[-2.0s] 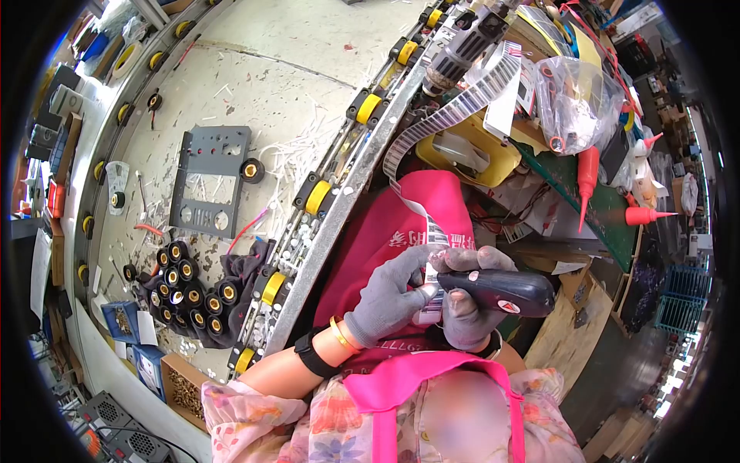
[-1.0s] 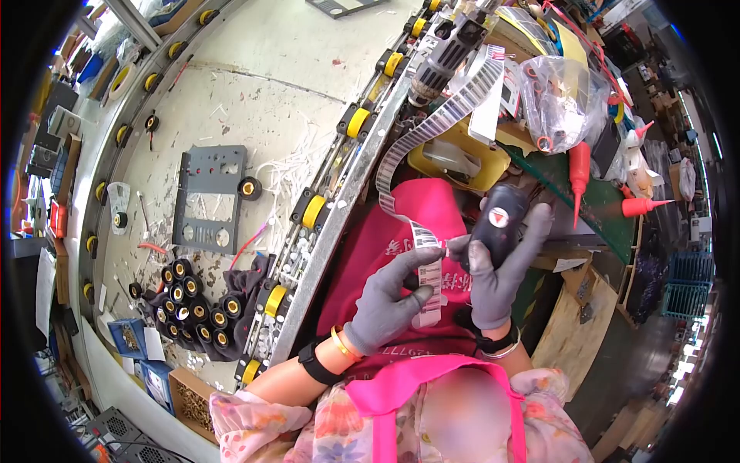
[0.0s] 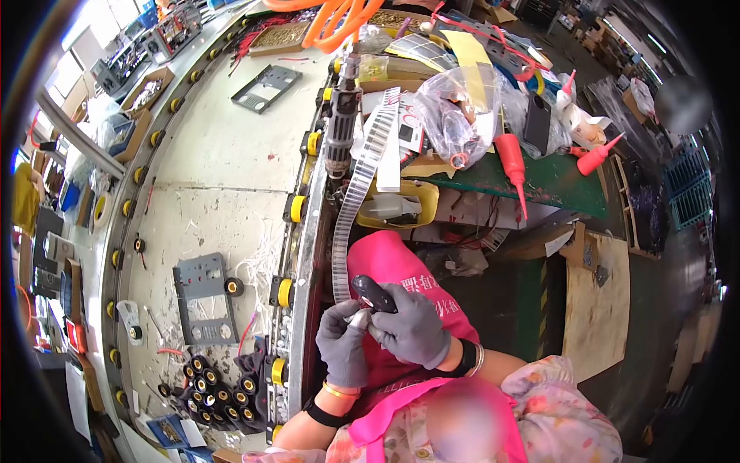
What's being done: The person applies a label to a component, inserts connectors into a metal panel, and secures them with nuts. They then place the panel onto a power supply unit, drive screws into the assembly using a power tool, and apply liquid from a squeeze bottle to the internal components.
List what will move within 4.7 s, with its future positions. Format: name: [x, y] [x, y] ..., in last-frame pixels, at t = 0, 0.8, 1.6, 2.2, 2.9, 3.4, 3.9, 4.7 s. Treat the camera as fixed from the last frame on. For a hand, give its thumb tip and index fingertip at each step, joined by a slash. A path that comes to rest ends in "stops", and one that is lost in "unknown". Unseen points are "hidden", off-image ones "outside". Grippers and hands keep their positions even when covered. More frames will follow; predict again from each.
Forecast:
black handheld device with sticker: [375, 294] [577, 170] hidden hidden hidden hidden hidden hidden
barcode label strip: [343, 226] [327, 246] [334, 396] stops
gray metal panel: [205, 299] [205, 299] [205, 299] [205, 299] [193, 312] [191, 372] [177, 376] [177, 376]
black and brass connector: [240, 397] [240, 397] [240, 397] [240, 397] hidden hidden [218, 404] [214, 409]
left hand: [363, 315]/[353, 305] [386, 316]/[360, 288] [323, 426]/[291, 402] [242, 419]/[227, 410] [253, 400]/[238, 390] [259, 393]/[239, 387] [203, 420]/[210, 406] [198, 424]/[206, 411]
right hand: [371, 325]/[379, 321] [569, 174]/[580, 153] [362, 299]/[343, 283] [247, 367]/[231, 362] [217, 347]/[208, 339] [214, 382]/[205, 377] [229, 421]/[195, 406] [214, 430]/[168, 413]

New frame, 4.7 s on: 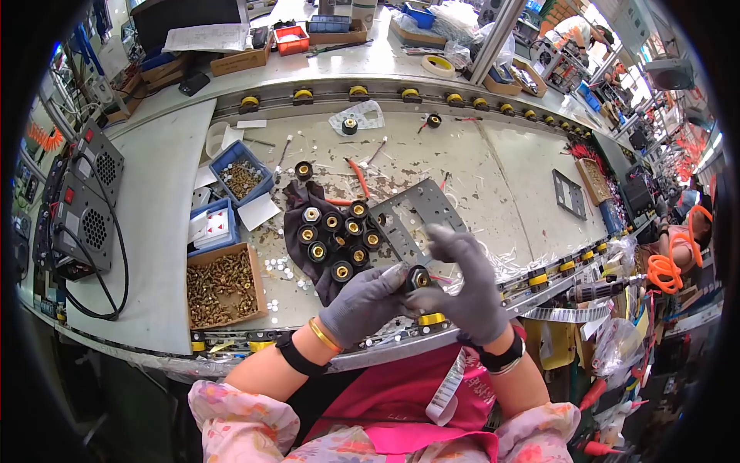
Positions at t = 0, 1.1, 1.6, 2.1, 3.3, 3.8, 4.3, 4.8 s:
gray metal panel: [416, 221] [416, 221] [417, 216] [406, 226] [367, 371] [378, 366] [389, 369] [396, 368]
black and brass connector: [417, 278] [396, 259] [386, 250] [353, 238] [325, 375] [340, 380] [349, 382] [354, 381]
silver hex nut: [421, 278] [403, 255] [404, 251] [405, 247] [375, 430] [350, 382] stops
left hand: [398, 264]/[423, 273] [378, 248]/[399, 252] [365, 238]/[393, 246] [338, 229]/[351, 232] [324, 387]/[335, 361] [356, 405]/[355, 365] [362, 407]/[361, 368] [366, 407]/[366, 369]
right hand: [419, 292]/[431, 233] [411, 269]/[416, 257] [400, 250]/[401, 245] [415, 252]/[408, 245] [397, 442]/[381, 434] [360, 399]/[356, 382] [373, 399]/[356, 385] [370, 400]/[349, 384]

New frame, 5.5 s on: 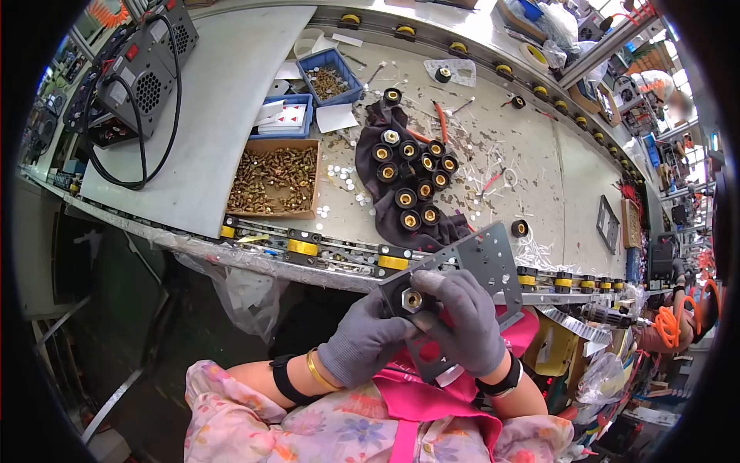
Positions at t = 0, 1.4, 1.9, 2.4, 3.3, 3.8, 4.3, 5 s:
gray metal panel: [453, 296] [460, 297] [465, 296] [462, 296] [455, 290] [432, 255] [404, 226] [387, 220]
black and brass connector: [410, 300] [417, 298] [423, 296] [420, 294] [415, 286] [390, 252] [361, 206] [351, 194]
black and brass connector: [520, 228] [520, 228] [520, 228] [520, 228] [520, 228] [520, 228] [519, 225] [493, 249]
silver hex nut: [412, 300] [419, 297] [424, 295] [420, 294] [415, 286] [390, 252] [361, 206] [351, 193]
left hand: [413, 328]/[422, 284] [425, 322]/[433, 282] [428, 319]/[437, 280] [424, 320]/[436, 281] [421, 312]/[429, 272] [405, 280]/[413, 243] [373, 229]/[381, 205] [454, 283]/[475, 237]
right hand: [418, 316]/[420, 274] [428, 311]/[431, 267] [429, 309]/[431, 270] [422, 306]/[428, 276] [457, 290]/[459, 272] [470, 273]/[473, 252] [516, 233]/[521, 220] [488, 264]/[514, 226]

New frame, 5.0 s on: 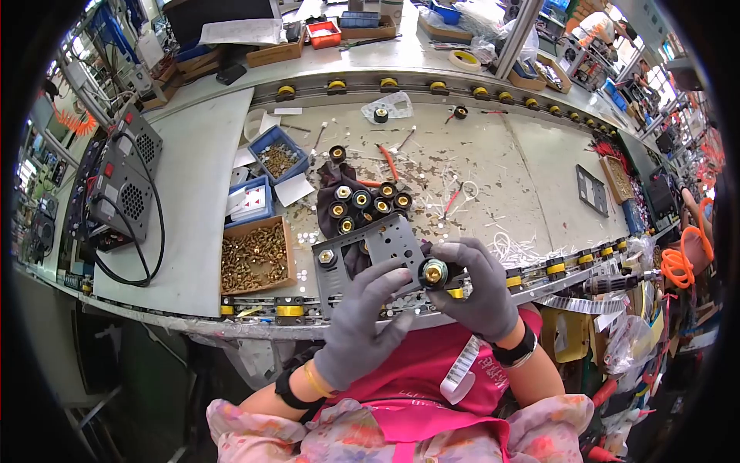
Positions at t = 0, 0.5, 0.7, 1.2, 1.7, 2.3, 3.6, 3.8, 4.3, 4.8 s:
gray metal panel: [368, 262] [368, 262] [368, 262] [368, 262] [368, 262] [368, 262] [360, 310] [363, 317] stops
black and brass connector: [327, 257] [327, 257] [327, 257] [327, 257] [327, 257] [327, 257] [324, 286] [317, 309] [313, 313] [319, 309]
black and brass connector: [434, 273] [416, 301] [399, 291] [391, 293] [379, 283] [340, 292] [334, 342] [340, 360] [342, 365] [346, 363]
silver hex nut: [327, 256] [327, 256] [327, 256] [327, 256] [327, 256] [327, 256] [324, 286] [317, 309] [313, 313] [319, 309]
silver hex nut: [434, 273] [415, 288] [407, 295] [392, 293] [378, 282] [338, 293] [319, 302] [319, 327] stops
left hand: [402, 314]/[401, 271] [413, 328]/[413, 299] [390, 304]/[400, 291] [362, 286]/[388, 289] [342, 280]/[368, 259] [318, 282]/[342, 282] [303, 333]/[335, 328] [320, 351]/[344, 338] [317, 358]/[344, 348] [320, 353]/[348, 346]
right hand: [437, 287]/[444, 248] [423, 324]/[424, 271] [409, 304]/[412, 272] [435, 268]/[423, 240] [438, 262]/[456, 223] [345, 315]/[345, 293] [322, 311]/[321, 301] [323, 338]/[322, 325] stops

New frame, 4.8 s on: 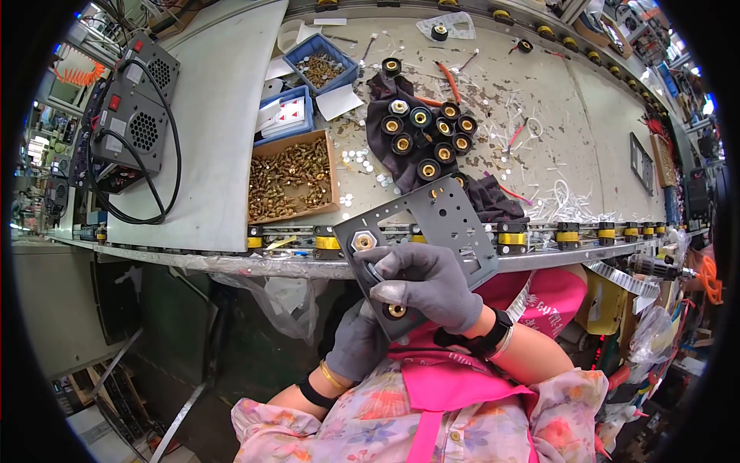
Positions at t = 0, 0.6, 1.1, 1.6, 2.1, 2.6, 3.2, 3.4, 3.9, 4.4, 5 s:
gray metal panel: [416, 255] [447, 241] [458, 241] [462, 242] [464, 242] [467, 241] [469, 243] [470, 243] [470, 246] [464, 237] [471, 231]
black and brass connector: [364, 242] [393, 221] [405, 220] [411, 219] [412, 219] [416, 217] [419, 220] [419, 219] [422, 220] [411, 211] [414, 210]
black and brass connector: [395, 310] [410, 303] [421, 296] [429, 295] [429, 292] [427, 296] [431, 296] [431, 296] [435, 294] [429, 286] [427, 288]
silver hex nut: [364, 242] [393, 221] [405, 220] [411, 219] [413, 219] [417, 217] [419, 220] [419, 218] [423, 220] [411, 211] [414, 210]
silver hex nut: [376, 273] [410, 302] [422, 297] [430, 295] [428, 296] [427, 297] [431, 297] [431, 297] [436, 295] [430, 285] [427, 288]
left hand: [369, 299]/[399, 290] [409, 328]/[420, 287] [419, 326]/[431, 283] [422, 326]/[435, 285] [422, 326]/[435, 283] [428, 324]/[440, 286] [426, 326]/[439, 282] [428, 327]/[440, 283] [431, 326]/[443, 287] [428, 319]/[441, 278] [433, 320]/[443, 280]
right hand: [380, 291]/[377, 274] [420, 313]/[411, 302] [436, 310]/[416, 292] [439, 315]/[417, 278] [442, 302]/[426, 281] [432, 306]/[408, 283] [434, 314]/[412, 285] [438, 311]/[413, 288] [440, 313]/[431, 286] [466, 293]/[462, 262] [439, 302]/[424, 281]

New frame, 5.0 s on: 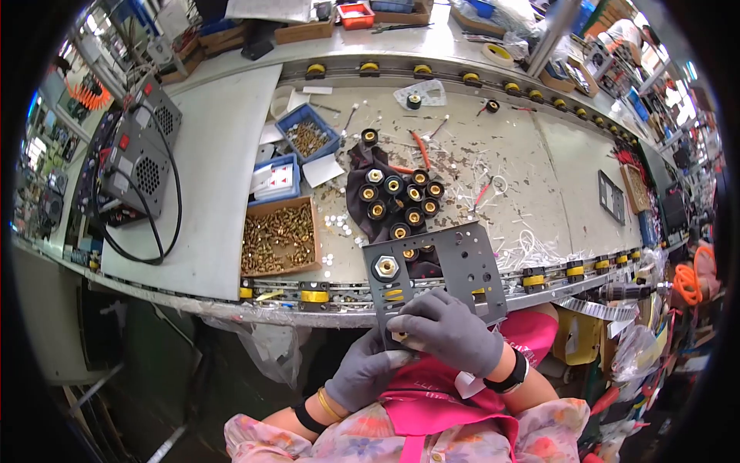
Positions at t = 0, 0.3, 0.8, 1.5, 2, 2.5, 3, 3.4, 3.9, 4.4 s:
gray metal panel: [436, 284] [427, 271] [445, 267] [496, 181] [536, 150] stops
gray metal panel: [610, 197] [610, 197] [610, 197] [610, 197] [610, 197] [607, 201] [583, 170] [475, 221] [481, 255] [479, 248]
black and brass connector: [386, 267] [368, 264] [400, 244] [475, 163] [534, 126] stops
black and brass connector: [399, 333] [403, 321] [410, 302] [473, 183] [518, 132] stops
black and brass connector: [400, 231] [400, 231] [400, 231] [400, 231] [400, 231] [400, 231] [400, 231] [400, 231] [393, 241] [385, 251]
silver hex nut: [386, 267] [367, 264] [399, 244] [475, 162] [534, 125] stops
silver hex nut: [399, 333] [403, 321] [411, 300] [474, 182] [519, 131] stops
left hand: [402, 357]/[411, 326] [410, 357]/[414, 320] [435, 334]/[439, 310] [483, 251]/[489, 243] [479, 305]/[484, 289] [480, 288]/[484, 278] [479, 303]/[481, 288] [428, 280]/[423, 262] [416, 265]/[409, 238] [399, 261]/[384, 239]
right hand: [407, 342]/[393, 325] [409, 338]/[405, 322] [461, 328]/[465, 306] [516, 200]/[508, 196] [595, 205]/[592, 199] [597, 209]/[600, 203] [583, 185]/[585, 174] [476, 253]/[470, 230] [448, 289]/[448, 261] [454, 290]/[449, 260]

